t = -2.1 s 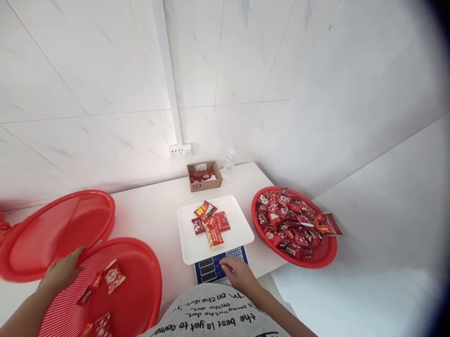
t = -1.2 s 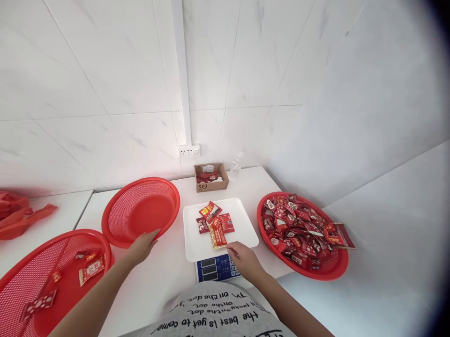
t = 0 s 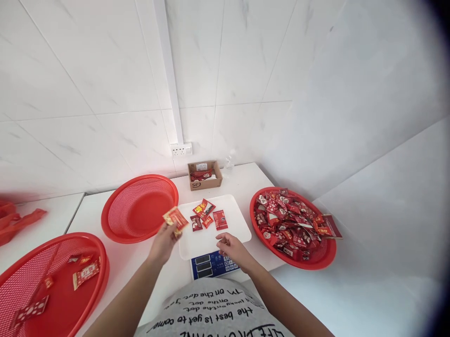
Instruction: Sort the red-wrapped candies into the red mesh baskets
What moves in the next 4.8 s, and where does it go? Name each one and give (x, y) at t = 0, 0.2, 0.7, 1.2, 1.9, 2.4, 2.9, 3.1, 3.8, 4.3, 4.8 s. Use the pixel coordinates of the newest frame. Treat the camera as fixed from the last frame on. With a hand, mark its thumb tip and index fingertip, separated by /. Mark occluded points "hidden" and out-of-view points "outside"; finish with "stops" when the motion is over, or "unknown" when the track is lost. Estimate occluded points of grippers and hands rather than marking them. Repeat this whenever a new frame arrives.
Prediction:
red packet with gold edges: (176, 220) (141, 220) stops
small dark red candy: (196, 223) (196, 223) (193, 222) (137, 203) stops
tiny orange-red candy: (207, 221) (207, 221) (207, 221) (207, 223) (170, 216) (167, 206) stops
red patterned candy packet: (220, 220) (220, 220) (221, 220) (222, 225) (223, 227) (187, 212) (156, 204) stops
red and yellow packet: (204, 209) (204, 209) (204, 209) (204, 209) (204, 209) (204, 209) (204, 208) (206, 212) (210, 237) (190, 223) (147, 215)
left hand: (178, 222)/(177, 220) (185, 222)/(186, 221) (189, 228)/(196, 225) (202, 228)/(206, 223) (174, 214)/(176, 213) (183, 212)/(184, 214) (202, 216)/(207, 204) (201, 219)/(208, 211) (211, 234)/(210, 238) (192, 227)/(190, 224) (162, 217)/(168, 214)
right hand: (219, 243)/(216, 240) (224, 234)/(220, 226) (223, 230)/(217, 223) (224, 231)/(219, 225) (224, 233)/(219, 227) (215, 244)/(213, 226) (223, 248)/(220, 232) (225, 247)/(221, 232) (218, 228)/(220, 238) (221, 232)/(219, 236) (243, 243)/(241, 243)

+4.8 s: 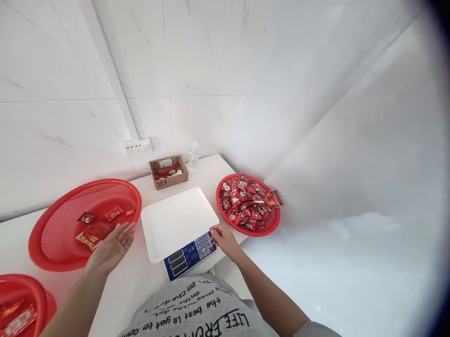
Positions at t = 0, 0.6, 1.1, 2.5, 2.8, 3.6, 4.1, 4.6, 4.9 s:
dark red candy with white label: hidden hidden hidden (253, 209) (214, 218) (175, 220) (175, 220) (175, 220) (175, 217)
red candy with white circle: hidden hidden hidden hidden hidden (233, 217) (200, 218) (193, 220) (185, 218)
left hand: (121, 227)/(127, 223) (169, 241)/(170, 239) (185, 229)/(184, 230) (186, 235)/(185, 236) (196, 233)/(196, 233) (181, 229)/(168, 223) (186, 237)/(187, 233) (197, 240)/(197, 226) (190, 237)/(188, 225)
right hand: (211, 230)/(210, 231) (243, 226)/(241, 224) (247, 211)/(248, 211) (250, 204)/(248, 207) (220, 211)/(217, 210) (236, 216)/(235, 213) (224, 210)/(221, 202) (252, 210)/(248, 206) (255, 211)/(250, 208)

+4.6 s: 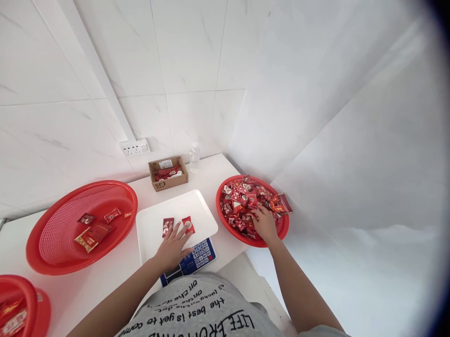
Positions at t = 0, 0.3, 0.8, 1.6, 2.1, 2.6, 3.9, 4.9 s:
red and white candy packet: hidden (257, 215) (207, 247) (170, 244) (171, 232) (163, 231) stops
large red packet with Chinese characters: hidden hidden hidden hidden hidden (250, 218) (201, 228) (182, 241)
left hand: (192, 248)/(194, 232) (185, 245)/(184, 231) (201, 252)/(202, 246) (173, 248)/(176, 233) (180, 244)/(183, 229) (178, 253)/(181, 240) (180, 255)/(182, 244) (184, 256)/(190, 244)
right hand: (255, 216)/(251, 211) (258, 218)/(252, 214) (215, 231)/(213, 233) (235, 215)/(234, 207) (248, 214)/(253, 203) (250, 223)/(245, 216) (205, 224)/(204, 218) (258, 221)/(260, 213)

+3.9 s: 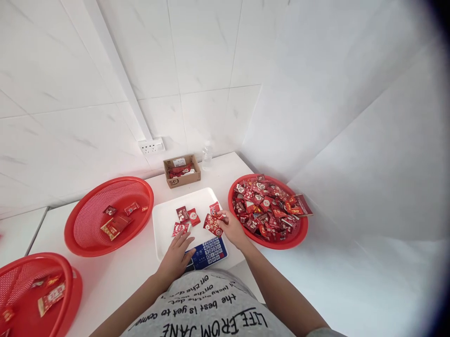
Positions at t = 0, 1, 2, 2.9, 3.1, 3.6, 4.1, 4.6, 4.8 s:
red and white candy packet: (181, 228) (181, 228) (181, 228) (181, 228) (181, 228) (181, 228) (166, 218) stops
large red packet with Chinese characters: (213, 225) (195, 236) (191, 230) (190, 231) (190, 231) (190, 231) (190, 231) (186, 235) (185, 231)
red and white candy packet: hidden hidden hidden (288, 218) (269, 212) (185, 221) stops
left hand: (193, 249)/(195, 239) (196, 250)/(202, 240) (195, 249)/(198, 242) (195, 250)/(198, 243) (196, 247)/(199, 242) (184, 242)/(185, 236) (185, 240)/(187, 226) (179, 229)/(180, 219) (177, 226)/(179, 218)
right hand: (217, 221)/(217, 215) (272, 221)/(274, 213) (266, 225)/(268, 217) (289, 216)/(286, 211) (273, 211)/(272, 208) (204, 218)/(199, 211) (197, 220)/(194, 215) (186, 247)/(183, 235) (194, 237)/(187, 233)

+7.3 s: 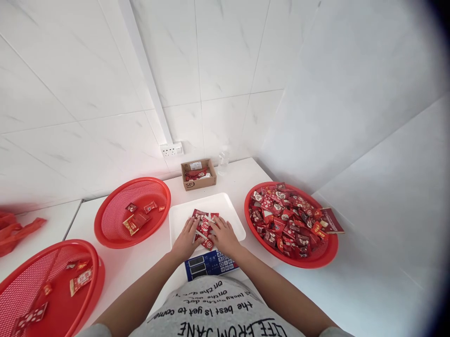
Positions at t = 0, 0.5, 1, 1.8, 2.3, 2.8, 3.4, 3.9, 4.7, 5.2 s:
large red packet with Chinese characters: (207, 242) (207, 242) (207, 242) (205, 237) (204, 238) (204, 238) (204, 238) (203, 238) (201, 241) (194, 245)
left hand: (201, 238)/(199, 219) (206, 241)/(206, 223) (196, 230)/(204, 221) (205, 242)/(201, 221) (173, 251)/(168, 236) (182, 255)/(185, 247) (176, 265)/(181, 265) (180, 262)/(185, 263) (190, 237)/(192, 248) (182, 239)/(181, 255)
right hand: (210, 235)/(207, 222) (211, 239)/(207, 224) (214, 240)/(209, 226) (211, 244)/(207, 230) (217, 255)/(214, 242) (213, 268)/(209, 256) (207, 265)/(204, 256) (211, 236)/(211, 232) (207, 230)/(210, 224) (200, 242)/(206, 260)

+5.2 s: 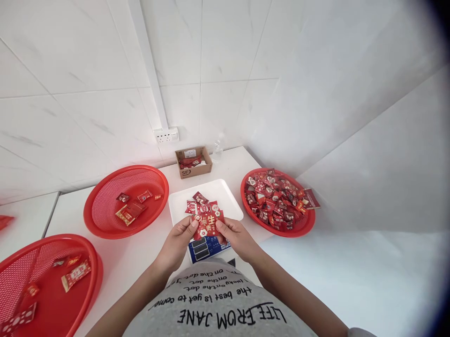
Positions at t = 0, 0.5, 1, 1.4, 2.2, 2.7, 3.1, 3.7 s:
left hand: (199, 220)/(197, 235) (203, 223)/(205, 239) (203, 225)/(206, 241) (204, 227)/(213, 235) (199, 223)/(209, 230) (200, 224)/(204, 233) (199, 223)/(203, 233) (198, 222)/(201, 231)
right hand: (216, 221)/(221, 237) (218, 222)/(220, 236) (215, 224)/(216, 234) (208, 231)/(205, 234) (208, 226)/(210, 237) (211, 224)/(213, 233) (214, 221)/(214, 232) (214, 220)/(221, 233)

